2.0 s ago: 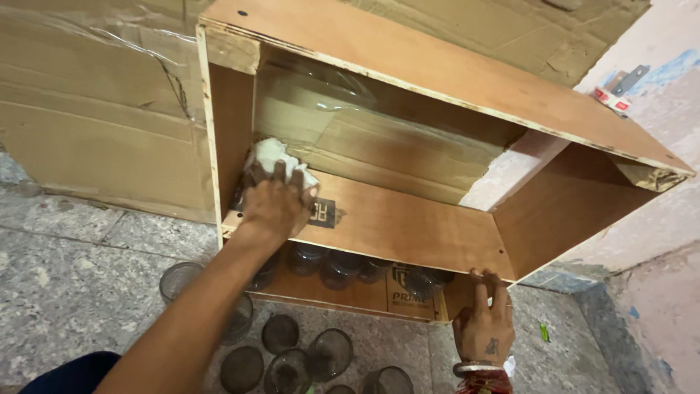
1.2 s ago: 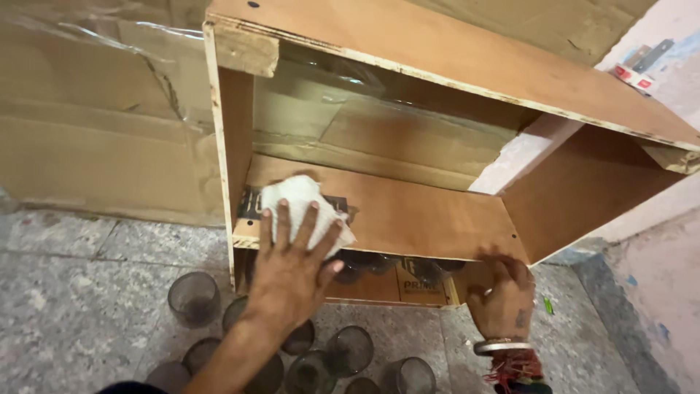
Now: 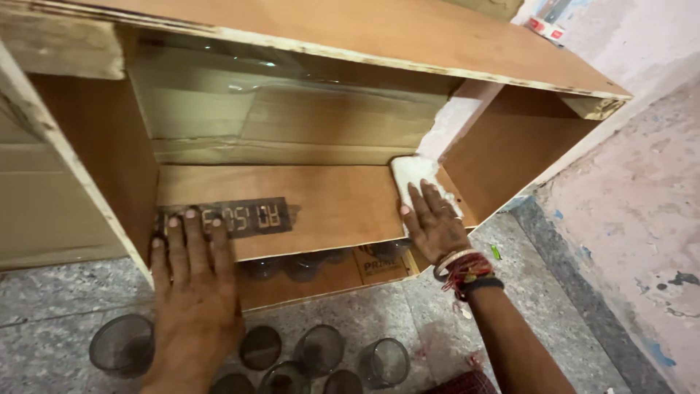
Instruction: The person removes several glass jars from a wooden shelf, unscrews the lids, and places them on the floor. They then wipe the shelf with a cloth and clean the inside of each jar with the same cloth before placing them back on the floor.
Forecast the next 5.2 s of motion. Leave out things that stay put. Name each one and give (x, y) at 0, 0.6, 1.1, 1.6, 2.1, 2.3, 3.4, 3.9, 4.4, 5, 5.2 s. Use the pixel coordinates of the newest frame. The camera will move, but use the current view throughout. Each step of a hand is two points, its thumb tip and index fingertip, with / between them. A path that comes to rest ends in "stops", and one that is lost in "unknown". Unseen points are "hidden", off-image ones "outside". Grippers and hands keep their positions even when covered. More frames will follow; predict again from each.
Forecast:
white cloth: (420, 181) (433, 170) (436, 170) (435, 172) (438, 175) (441, 175) (208, 200) (269, 187) (424, 174) (429, 165) (434, 168)
left hand: (222, 290)/(214, 216) (230, 292)/(216, 221) (230, 302)/(219, 221) (230, 299)/(217, 220) (233, 302)/(217, 218) (229, 302)/(216, 218) (223, 319)/(202, 241) (224, 318)/(205, 242) (222, 305)/(205, 241) (222, 292)/(207, 241) (223, 296)/(207, 241)
right hand: (407, 212)/(414, 186) (417, 196)/(429, 171) (416, 194)/(433, 169) (415, 194)/(433, 171) (416, 196)/(436, 173) (417, 198)/(439, 174) (209, 241)/(202, 211) (266, 219)/(265, 186) (410, 200)/(412, 179) (413, 181)/(424, 164) (414, 183)/(430, 168)

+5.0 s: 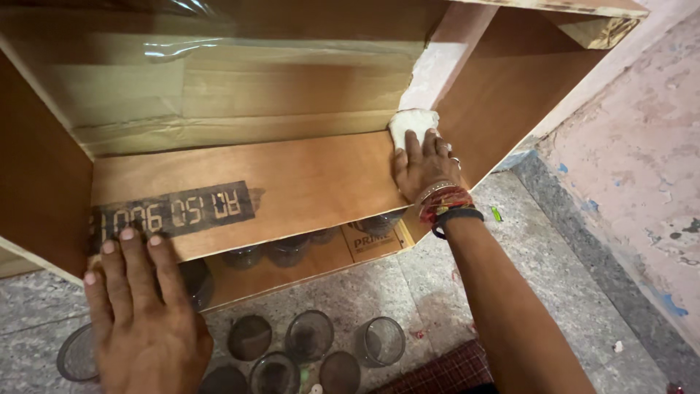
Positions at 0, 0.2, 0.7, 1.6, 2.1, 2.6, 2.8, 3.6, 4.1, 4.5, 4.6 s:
white cloth: (417, 131) (423, 135) (440, 154) (272, 198) (120, 224) (125, 168) (133, 171) (404, 136) (424, 145) (432, 162) (434, 166)
left hand: (175, 292)/(149, 237) (179, 297)/(150, 237) (184, 307)/(146, 238) (176, 315)/(132, 241) (96, 301)/(94, 289) (108, 307)/(99, 283) (117, 310)/(108, 282) (178, 311)/(166, 251) (176, 316)/(168, 251) (172, 322)/(164, 254) (167, 324)/(161, 256)
right hand: (398, 151)/(412, 131) (401, 154)/(419, 135) (404, 168)/(426, 156) (236, 239)/(258, 205) (131, 283)/(101, 244) (135, 229)/(115, 198) (134, 218)/(114, 173) (397, 156)/(395, 140) (403, 163)/(419, 150) (410, 182)/(424, 173) (416, 186)/(428, 179)

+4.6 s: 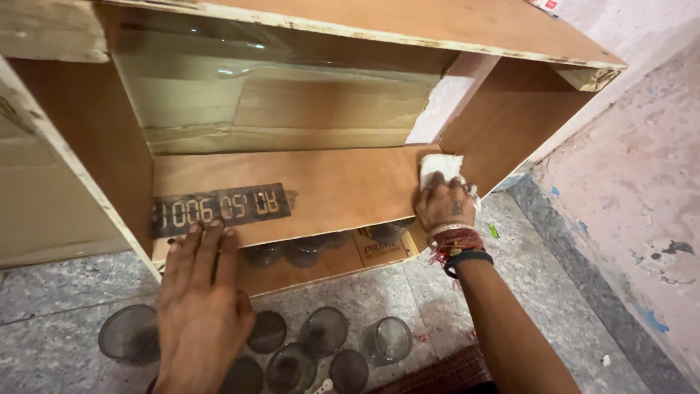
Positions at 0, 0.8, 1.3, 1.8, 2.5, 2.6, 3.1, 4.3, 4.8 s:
white cloth: (443, 173) (273, 198) (186, 184) (286, 159) (422, 151) (423, 155) (429, 179) (465, 299) (467, 296)
textured smoky glass jar: (388, 340) (388, 340) (388, 340) (388, 340) (388, 340) (388, 340) (388, 340) (388, 340) (421, 319)
left hand: (227, 291)/(228, 232) (208, 281)/(212, 247) (178, 274)/(182, 259) (201, 285)/(198, 245) (201, 283)/(201, 244) (200, 282)/(202, 243) (201, 285)/(201, 245) (406, 363)/(397, 301) (417, 353)/(417, 296)
right hand: (426, 190)/(437, 185) (274, 233)/(271, 197) (185, 231)/(171, 191) (285, 183)/(280, 158) (420, 173)/(423, 153) (419, 182)/(419, 163) (417, 204)/(427, 180) (494, 293)/(469, 275) (497, 293)/(473, 274)

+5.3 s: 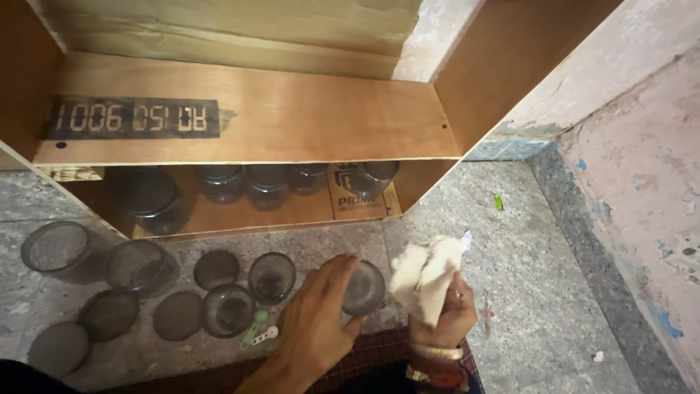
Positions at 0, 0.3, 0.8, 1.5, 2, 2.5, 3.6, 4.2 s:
white cloth: (427, 276) (397, 285) (346, 295) (357, 300) (349, 317) (333, 319) (331, 301) (276, 255)
textured smoky glass jar: (361, 288) (349, 318) (331, 318) (347, 328) (373, 331) (366, 332) (334, 294) (279, 263)
left hand: (360, 326)/(356, 255) (351, 357)/(344, 273) (324, 352)/(310, 264) (344, 352)/(330, 301) (344, 371)/(343, 335) (333, 366)/(332, 338) (311, 334)/(321, 318) (266, 334)/(270, 325)
right hand: (459, 278)/(442, 257) (422, 294)/(407, 274) (355, 323)/(356, 302) (398, 317)/(371, 289) (385, 314)/(360, 295) (373, 317)/(355, 300) (318, 303)/(337, 273) (234, 276)/(258, 240)

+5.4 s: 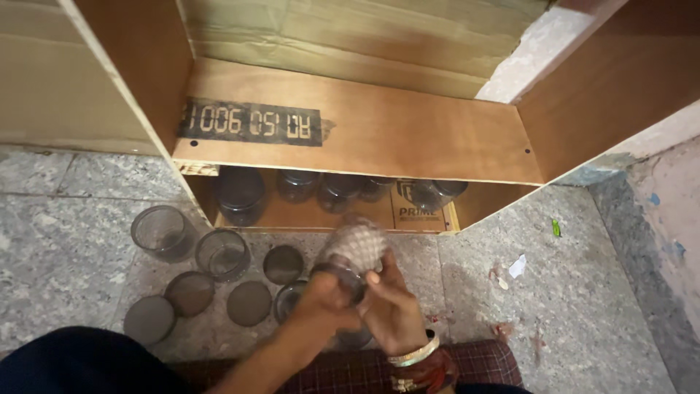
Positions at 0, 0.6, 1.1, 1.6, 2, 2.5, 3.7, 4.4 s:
white cloth: (358, 247) (369, 265) (360, 259) (358, 254) (369, 274) (363, 266) (359, 263) (373, 269)
textured smoky glass jar: (351, 257) (363, 275) (356, 267) (353, 263) (363, 279) (357, 272) (353, 272) (368, 280)
left hand: (359, 327)/(362, 296) (364, 344)/(370, 309) (350, 337)/(358, 309) (349, 348)/(354, 324) (356, 335)/(367, 319) (347, 334)/(359, 318) (349, 355)/(359, 324) (358, 341)/(367, 317)
right hand: (372, 277)/(365, 244) (369, 292)/(361, 254) (366, 295)/(367, 256) (376, 291)/(381, 254) (385, 297)/(382, 258) (382, 294)/(375, 268) (382, 291)/(377, 260) (394, 280)/(372, 270)

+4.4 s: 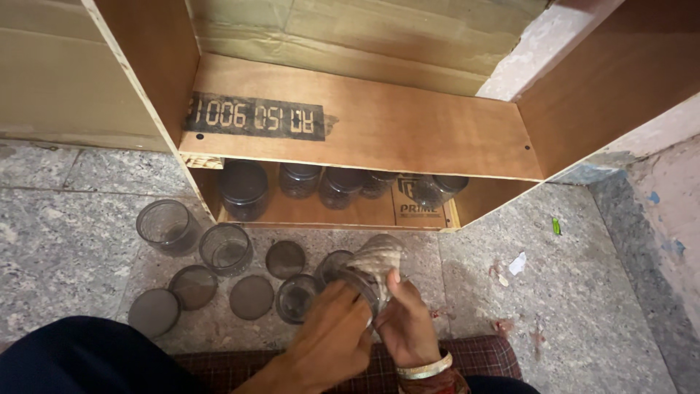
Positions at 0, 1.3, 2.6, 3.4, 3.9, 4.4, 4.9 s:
white cloth: (375, 263) (390, 263) (383, 270) (382, 273) (385, 274) (365, 275) (388, 273)
textured smoky glass jar: (370, 274) (384, 285) (376, 284) (373, 280) (377, 283) (359, 277) (378, 283)
left hand: (360, 333)/(369, 309) (387, 331)/(396, 292) (362, 318)/(380, 305) (363, 335)/(382, 308) (370, 349)/(392, 281) (358, 320)/(367, 309) (374, 359)/(396, 321)
right hand: (396, 274)/(373, 264) (423, 263)/(386, 251) (408, 293)/(384, 250) (385, 289)/(377, 269) (400, 302)/(378, 253) (361, 291)/(364, 268) (394, 303)/(377, 261)

